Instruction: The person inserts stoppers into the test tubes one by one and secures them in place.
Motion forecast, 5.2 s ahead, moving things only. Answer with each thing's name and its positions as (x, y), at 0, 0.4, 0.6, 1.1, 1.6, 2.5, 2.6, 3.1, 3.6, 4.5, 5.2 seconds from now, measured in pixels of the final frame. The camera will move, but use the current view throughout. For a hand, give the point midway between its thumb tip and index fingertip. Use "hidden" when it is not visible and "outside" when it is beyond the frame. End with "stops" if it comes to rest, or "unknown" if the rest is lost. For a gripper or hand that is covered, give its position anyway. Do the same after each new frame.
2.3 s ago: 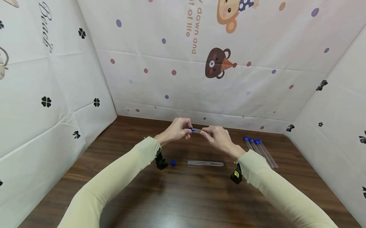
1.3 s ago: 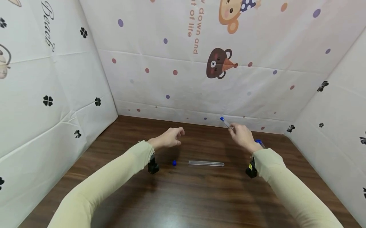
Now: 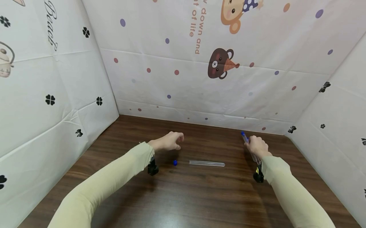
clear test tube: (207, 163) (207, 163) (207, 163) (207, 163) (207, 163) (207, 163) (207, 163) (207, 163) (206, 163) (208, 152) (210, 139)
blue stopper: (175, 163) (175, 163) (175, 163) (175, 163) (175, 163) (175, 163) (175, 163) (175, 163) hidden hidden (183, 137)
left hand: (183, 146) (183, 147) (182, 148) (183, 148) (183, 147) (181, 146) (181, 146) (181, 156) (179, 165) (181, 151) (183, 139)
right hand: (250, 145) (250, 148) (251, 149) (250, 150) (249, 149) (229, 134) (223, 137) (206, 158) (204, 164) (204, 151) (205, 138)

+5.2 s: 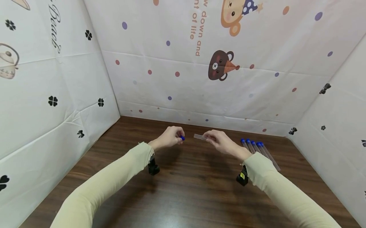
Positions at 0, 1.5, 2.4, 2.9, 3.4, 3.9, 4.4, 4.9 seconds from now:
blue stopper: (183, 138) (188, 136) (189, 137) (191, 137) (192, 136) (194, 136) (193, 133) (190, 132)
left hand: (184, 140) (188, 137) (189, 139) (191, 139) (193, 139) (195, 138) (195, 135) (190, 132)

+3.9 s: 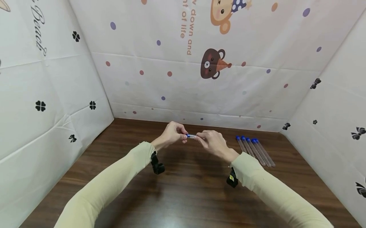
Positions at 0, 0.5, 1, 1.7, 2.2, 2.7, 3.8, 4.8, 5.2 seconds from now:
blue stopper: (188, 136) (187, 133) (184, 132) (181, 131) (185, 133) (186, 134) (188, 136) stops
left hand: (189, 137) (189, 134) (184, 131) (184, 132) (187, 134) (186, 135) (188, 138) stops

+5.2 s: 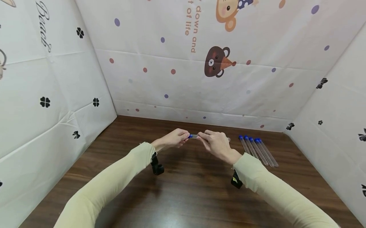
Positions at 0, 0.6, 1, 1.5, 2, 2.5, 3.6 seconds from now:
clear test tube: (210, 138) (210, 139) (209, 135) (221, 126) (240, 137) (244, 145) (243, 151)
blue stopper: (190, 136) (191, 136) (191, 132) (208, 111) (228, 117) (236, 129) (236, 137)
right hand: (199, 139) (198, 137) (199, 133) (215, 120) (234, 125) (241, 138) (243, 146)

